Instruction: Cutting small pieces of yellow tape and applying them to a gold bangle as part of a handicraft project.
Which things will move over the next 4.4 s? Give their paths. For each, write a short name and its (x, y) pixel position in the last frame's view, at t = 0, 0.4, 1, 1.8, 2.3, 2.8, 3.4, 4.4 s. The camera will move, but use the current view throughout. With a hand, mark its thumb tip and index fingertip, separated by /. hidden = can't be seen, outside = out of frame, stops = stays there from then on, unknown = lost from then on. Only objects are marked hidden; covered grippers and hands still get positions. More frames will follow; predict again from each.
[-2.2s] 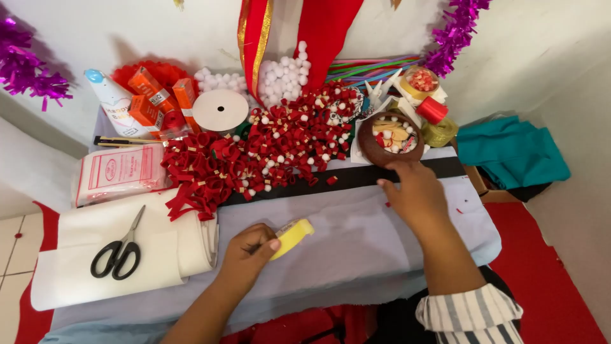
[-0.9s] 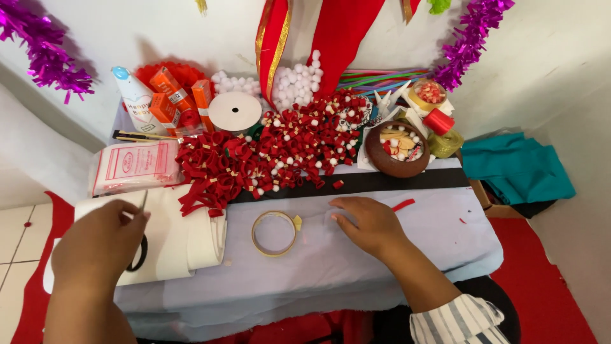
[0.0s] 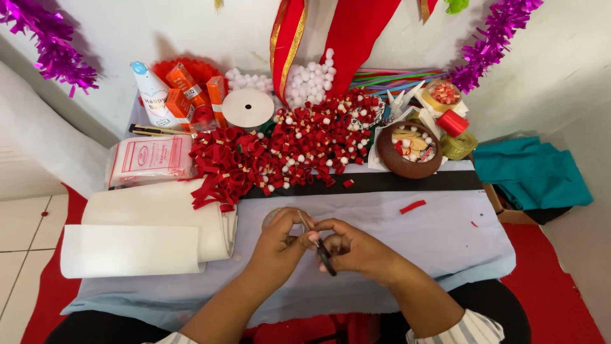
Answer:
thin yellow tape roll: (277, 222) (285, 222) (289, 232) (301, 245) (299, 247) (296, 247) (292, 218) (289, 220)
black-handled scissors: (321, 248) (358, 202) (342, 234) (337, 240) (336, 239) (340, 230) (348, 218) (352, 214)
small piece of yellow tape: hidden hidden hidden hidden hidden (313, 215) (327, 190) (300, 231)
left hand: (317, 231)/(314, 233) (302, 236)/(301, 216) (289, 224)/(297, 209) (304, 238)/(310, 222) (303, 239)/(309, 223) (296, 222)/(303, 228) (301, 243)/(316, 224) (295, 231)/(293, 211)
right hand: (320, 265)/(309, 234) (353, 209)/(351, 191) (341, 256)/(335, 228) (340, 257)/(328, 232) (345, 250)/(327, 230) (349, 240)/(331, 223) (343, 231)/(339, 207) (333, 234)/(342, 200)

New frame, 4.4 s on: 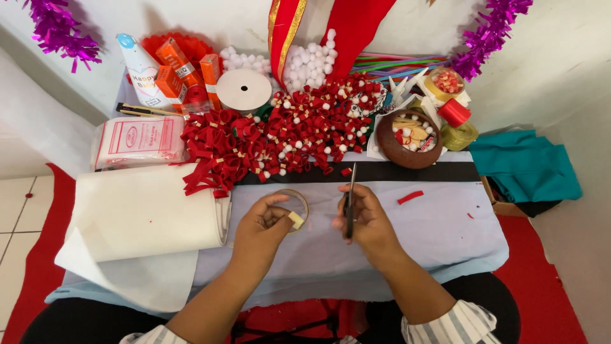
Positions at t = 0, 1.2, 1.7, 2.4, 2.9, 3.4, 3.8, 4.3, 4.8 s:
black-handled scissors: (350, 204) (330, 235) (336, 236) (322, 249) (321, 253) (323, 250) (324, 244) (330, 235) (332, 230)
small piece of yellow tape: (296, 220) (313, 232) (315, 232) (308, 236) (308, 238) (309, 238) (312, 237) (309, 242) (309, 237)
left hand: (292, 220)/(290, 199) (306, 234)/(309, 211) (307, 236)/(312, 218) (309, 235)/(306, 224) (304, 236)/(307, 221) (303, 243)/(313, 225) (310, 243)/(316, 226) (307, 243)/(314, 225) (308, 233)/(308, 217)
right hand: (330, 224)/(340, 189) (315, 237)/(322, 219) (321, 236)/(328, 221) (315, 246)/(312, 236) (312, 249)/(312, 241) (315, 246)/(315, 236) (317, 243)/(319, 230) (314, 243)/(326, 214) (315, 238)/(329, 212)

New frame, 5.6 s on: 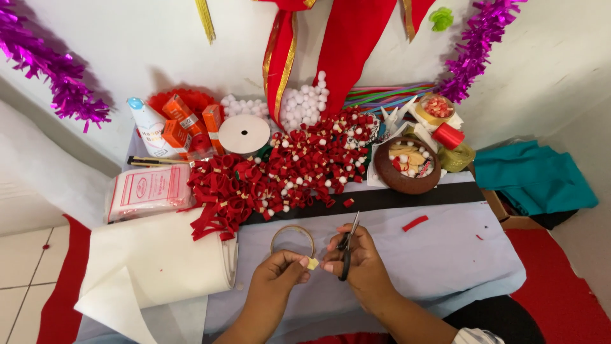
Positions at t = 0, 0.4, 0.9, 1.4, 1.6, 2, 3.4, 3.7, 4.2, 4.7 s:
black-handled scissors: (348, 248) (339, 252) (342, 252) (335, 258) (331, 259) (329, 262) (335, 277) (321, 282) (323, 282) (328, 273)
small piece of yellow tape: (312, 264) (314, 271) (319, 264) (321, 271) (318, 270) (314, 272) (294, 253) (258, 241) (264, 244) (309, 282)
left hand: (306, 259)/(309, 265) (313, 266)/(314, 274) (304, 258)/(314, 253) (318, 270)/(322, 269) (314, 267)/(321, 269) (312, 268)/(317, 275) (292, 258)/(290, 255) (252, 247)/(256, 247) (263, 246)/(262, 239) (310, 279)/(305, 279)
right hand: (325, 265)/(339, 233) (318, 271)/(329, 239) (323, 265)/(335, 233) (316, 271)/(327, 238) (317, 269)/(326, 240) (314, 275)/(323, 242) (319, 281)/(327, 256) (324, 289)/(315, 265) (323, 290)/(316, 266) (318, 283)/(326, 255)

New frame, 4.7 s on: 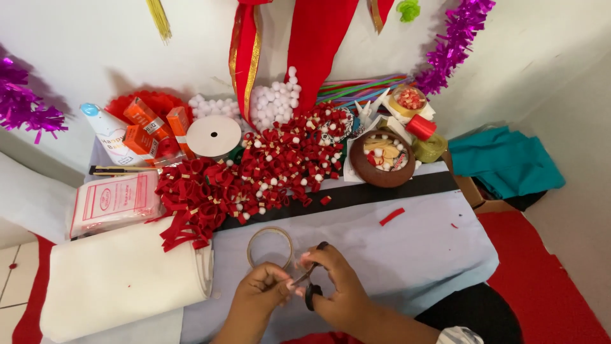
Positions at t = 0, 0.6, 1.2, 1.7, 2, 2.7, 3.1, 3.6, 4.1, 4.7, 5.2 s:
black-handled scissors: (308, 276) (311, 275) (320, 269) (320, 252) (316, 255) (307, 259) (307, 267) (306, 275) (353, 225) (353, 234) (353, 234)
small piece of yellow tape: (291, 285) (294, 285) (302, 281) (305, 287) (305, 287) (292, 277) (291, 271) (292, 276) hidden hidden hidden
left hand: (293, 281)/(287, 282) (294, 285)/(300, 280) (297, 284)/(301, 282) (303, 286)/(309, 287) (303, 285)/(309, 285) (289, 273)/(296, 270) (289, 270)/(283, 260) (292, 275)/(293, 256) (257, 264)/(272, 243) (261, 260)/(276, 244) (261, 263)/(277, 246)
right hand: (299, 287)/(304, 257) (312, 282)/(306, 257) (300, 281)/(313, 248) (304, 264)/(308, 237) (301, 268)/(304, 241) (293, 272)/(297, 238) (292, 279)/(298, 250) (306, 282)/(295, 269) (352, 239)/(348, 214) (417, 97)/(417, 93) (414, 101)/(416, 102)

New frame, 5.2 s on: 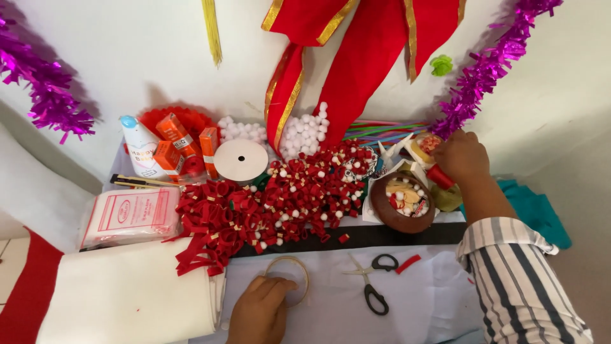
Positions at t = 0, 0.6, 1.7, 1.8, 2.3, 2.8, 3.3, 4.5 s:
wide yellow tape roll: (425, 148) (445, 154) (393, 225) (391, 227) (383, 237) (378, 229) (391, 226) (397, 257)
clump of red and yellow scraps: (430, 143) (436, 163) (389, 242) (387, 231) (382, 239) (373, 239) (384, 237) (384, 235)
left hand: (276, 302)/(294, 285) (278, 301)/(296, 291) (287, 300)/(298, 290) stops
right hand: (437, 152)/(438, 152) (464, 160)/(462, 160) (419, 226)/(409, 219) (399, 238)/(395, 214) (405, 242)/(399, 230) (385, 251)/(386, 250) (388, 252)/(387, 257) (423, 239)/(399, 242)

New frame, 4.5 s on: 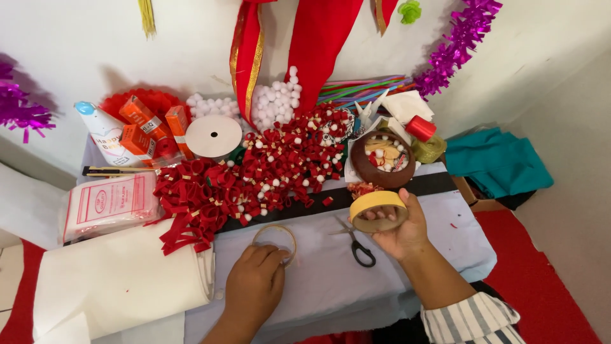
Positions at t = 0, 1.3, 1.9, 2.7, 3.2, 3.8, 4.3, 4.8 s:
black-handled scissors: (356, 241) (356, 241) (356, 241) (356, 241) (356, 241) (354, 239) (360, 232) (331, 249)
wide yellow tape roll: (378, 211) (408, 98) (406, 103) stops
clump of red and yellow scraps: (363, 190) (363, 190) (363, 190) (394, 141) (405, 95) stops
left hand: (277, 262)/(286, 252) (280, 267)/(287, 260) (279, 266)/(285, 258) (278, 266)/(286, 258) (278, 266)/(286, 259) (272, 264)/(282, 252) (254, 251)/(264, 240) (301, 276)/(307, 276)
right hand: (402, 190)/(380, 196) (415, 105)/(411, 106) (381, 178)/(379, 172) (394, 144)/(387, 137) (414, 85)/(410, 73) (360, 252)/(355, 223) (364, 243)/(355, 216) (321, 275)/(318, 248)

